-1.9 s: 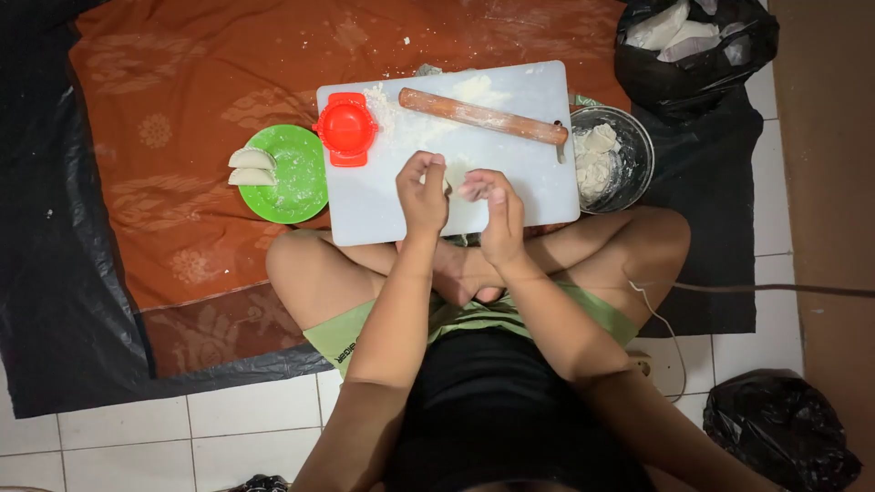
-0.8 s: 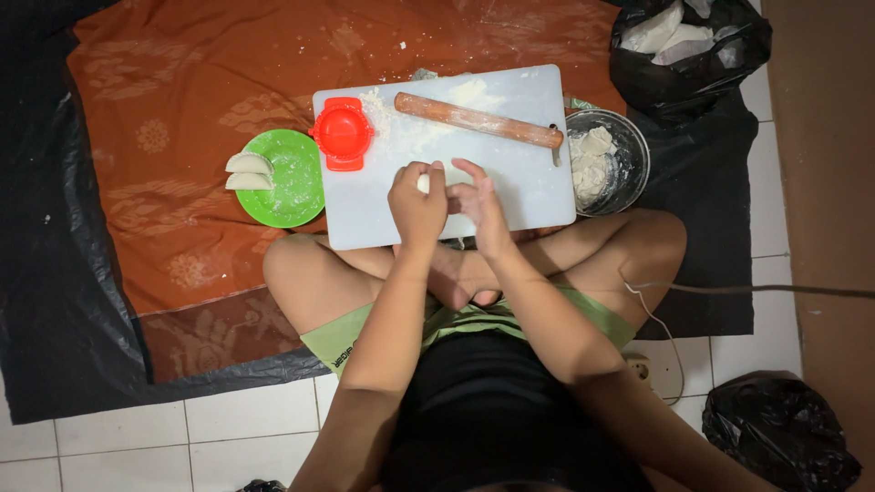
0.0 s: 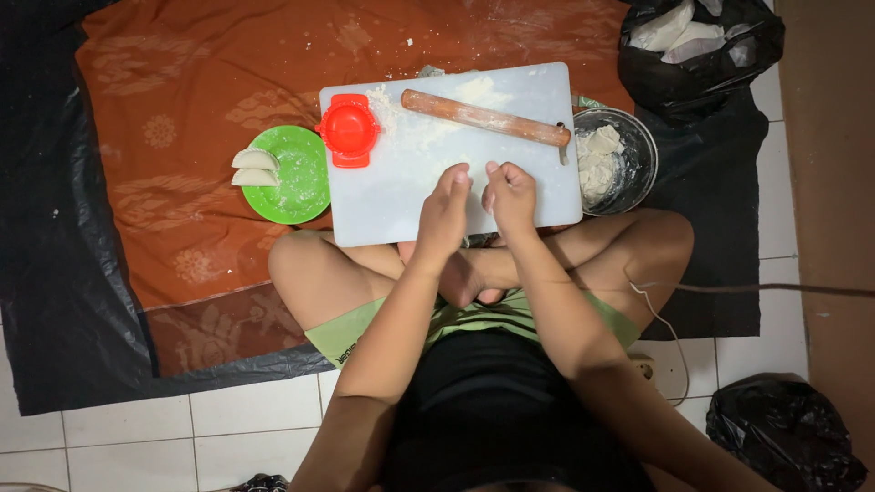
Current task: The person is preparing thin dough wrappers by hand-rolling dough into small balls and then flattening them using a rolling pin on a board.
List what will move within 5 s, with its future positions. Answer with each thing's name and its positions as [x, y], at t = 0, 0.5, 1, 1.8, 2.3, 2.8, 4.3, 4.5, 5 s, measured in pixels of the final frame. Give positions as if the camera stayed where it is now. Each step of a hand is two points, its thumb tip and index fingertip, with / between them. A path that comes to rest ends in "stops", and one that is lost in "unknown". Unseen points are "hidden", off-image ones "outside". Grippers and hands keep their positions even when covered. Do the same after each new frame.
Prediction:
small white dough ball: [492, 200] [424, 189] [496, 202] [447, 195] [507, 191] [434, 186] [441, 190] [463, 198] [495, 204]
left hand: [461, 171]/[465, 168] [436, 165]/[445, 191] [472, 168]/[470, 177] [439, 163]/[450, 187] [464, 175]/[460, 172] [443, 175]/[450, 172] [428, 164]/[449, 185] [440, 167]/[458, 186] [449, 175]/[465, 171]
right hand: [494, 163]/[492, 191] [489, 174]/[468, 170] [507, 170]/[494, 202] [501, 207]/[467, 190] [488, 171]/[491, 192] [493, 180]/[471, 157] [495, 189]/[467, 185] [483, 207]/[458, 180] [502, 169]/[496, 209]

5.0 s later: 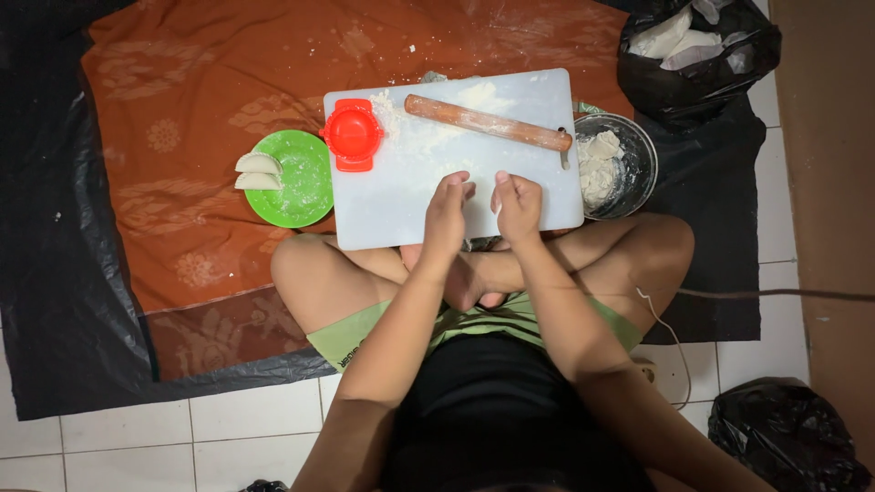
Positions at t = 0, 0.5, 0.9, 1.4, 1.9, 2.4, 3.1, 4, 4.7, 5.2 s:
small white dough ball: [498, 205] [431, 189] [474, 208] [502, 190] [454, 200] [517, 190] [447, 198] hidden [465, 212] [488, 193]
left hand: [453, 175]/[469, 172] [445, 167]/[450, 184] [454, 154]/[461, 165] [496, 184]/[488, 164] [448, 163]/[456, 192] [464, 169]/[468, 171] [415, 168]/[457, 190] [475, 167]/[461, 152] [436, 163]/[453, 163] [461, 206]/[465, 180]
right hand: [505, 170]/[498, 210] [521, 188]/[479, 178] [488, 196]/[462, 192] [533, 162]/[506, 168] [509, 196]/[472, 177] [498, 170]/[501, 200] [516, 201]/[478, 178] [514, 181]/[490, 158] [478, 198]/[466, 206] [514, 161]/[492, 175]

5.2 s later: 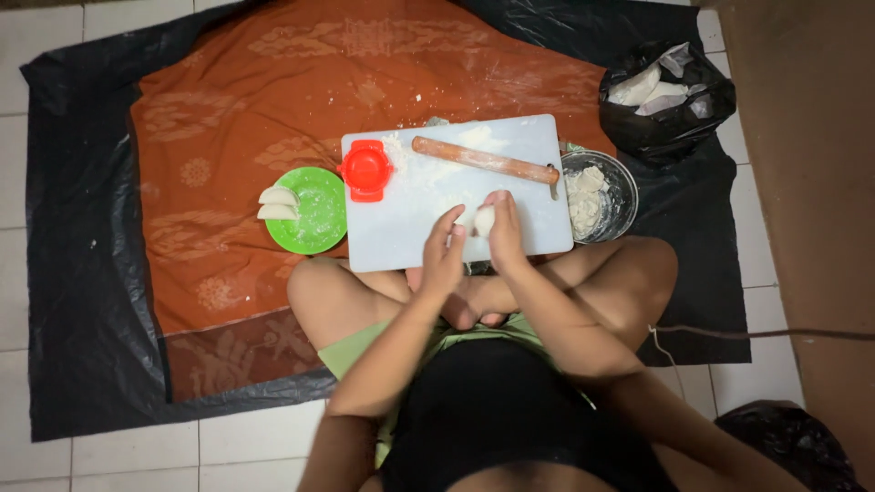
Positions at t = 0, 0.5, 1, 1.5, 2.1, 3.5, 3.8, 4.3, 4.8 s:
small white dough ball: [484, 220] [459, 230] [507, 219] [448, 213] [469, 220] [497, 222] [461, 209] [465, 229] [489, 238]
left hand: [460, 228]/[463, 207] [459, 203]/[465, 226] [469, 215]/[481, 213] [452, 197]/[463, 202] [437, 185]/[473, 193] [440, 197]/[458, 204] [461, 204]/[462, 205] [442, 192]/[456, 210] [459, 202]/[455, 200]
right hand: [506, 191]/[487, 204] [515, 228]/[490, 210] [486, 208]/[498, 232] [514, 211]/[482, 187] [472, 209]/[476, 228] [474, 206]/[485, 228] [490, 203]/[475, 193] [485, 224]/[456, 216] [488, 209]/[490, 235]

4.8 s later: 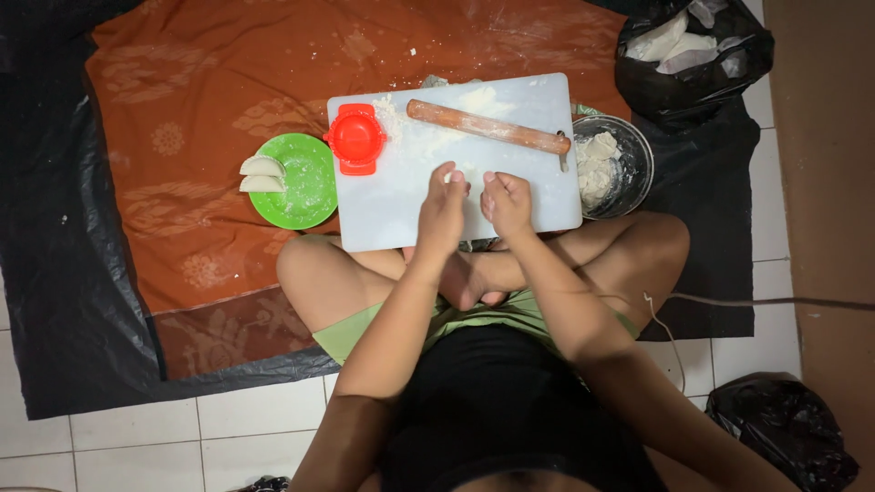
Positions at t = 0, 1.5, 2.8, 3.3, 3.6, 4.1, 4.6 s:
small white dough ball: [491, 204] [485, 195] [497, 196] [424, 191] [460, 207] [517, 184] [453, 194]
left hand: [458, 168]/[453, 162] [470, 192]/[465, 169] [457, 190]/[466, 181] [438, 165]/[441, 189] [428, 163]/[460, 176] [463, 182]/[479, 172] [460, 184]/[461, 170]
right hand: [490, 171]/[492, 201] [509, 167]/[492, 179] [486, 174]/[481, 202] [513, 199]/[470, 170] [477, 226]/[453, 183] [495, 167]/[505, 188] [504, 191]/[476, 163]

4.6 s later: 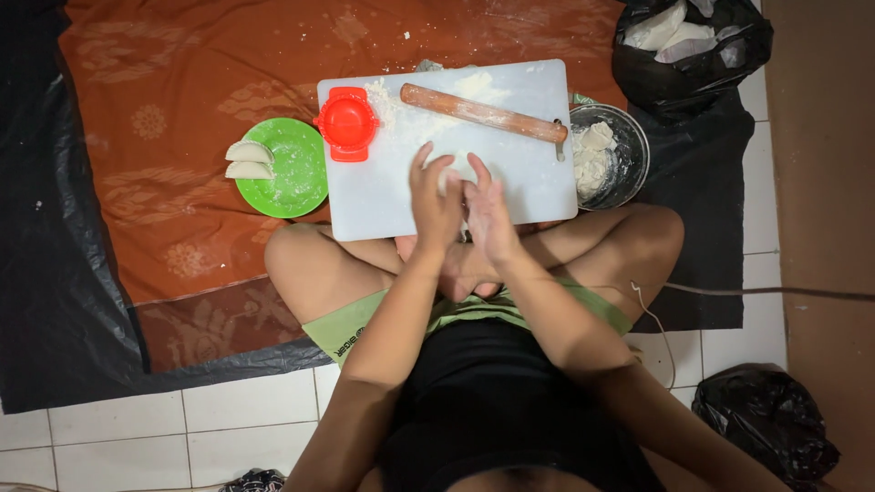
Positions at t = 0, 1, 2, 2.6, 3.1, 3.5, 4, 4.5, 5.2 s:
small white dough ball: [448, 184] [499, 196] [468, 206] [456, 199] [448, 193] [507, 182] [440, 192] [497, 204] [445, 192]
left hand: [455, 175]/[456, 161] [448, 173]/[466, 166] [434, 159]/[446, 160] [466, 168]/[456, 144] [421, 154]/[453, 175] [443, 162]/[461, 168] [428, 157]/[450, 190] [441, 168]/[463, 170] [441, 161]/[450, 190]
right hand: [500, 182]/[471, 154] [510, 164]/[495, 189] [480, 188]/[459, 192] [505, 180]/[483, 151] [479, 208]/[449, 183] [485, 170]/[514, 171] [498, 182]/[474, 172] [481, 183]/[482, 209] [496, 193]/[473, 181]

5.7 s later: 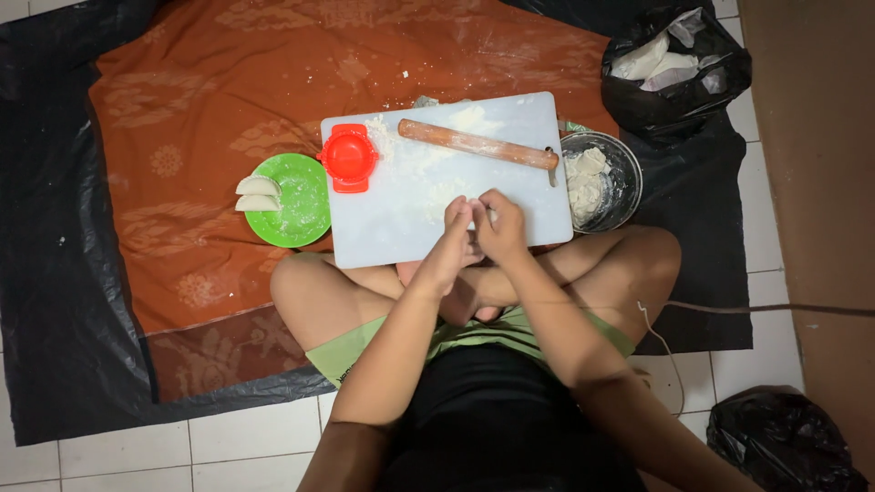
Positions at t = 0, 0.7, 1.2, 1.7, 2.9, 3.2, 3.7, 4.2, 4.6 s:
small white dough ball: [489, 216] [427, 215] [500, 214] hidden [451, 225] [473, 218] [510, 206] [442, 206] hidden
left hand: [463, 198]/[463, 193] [440, 194]/[448, 217] [474, 195]/[489, 191] [452, 195]/[448, 177] [436, 187]/[459, 211] [438, 178]/[439, 184] [454, 198]/[466, 191] [463, 185]/[444, 193] [458, 191]/[447, 183]
right hand: [474, 201]/[475, 212] [489, 205]/[471, 199] [478, 197]/[488, 223] [492, 216]/[468, 189] [486, 234]/[475, 207] [467, 204]/[455, 212] [494, 188]/[504, 194] [514, 202]/[482, 192] [483, 206]/[469, 217]

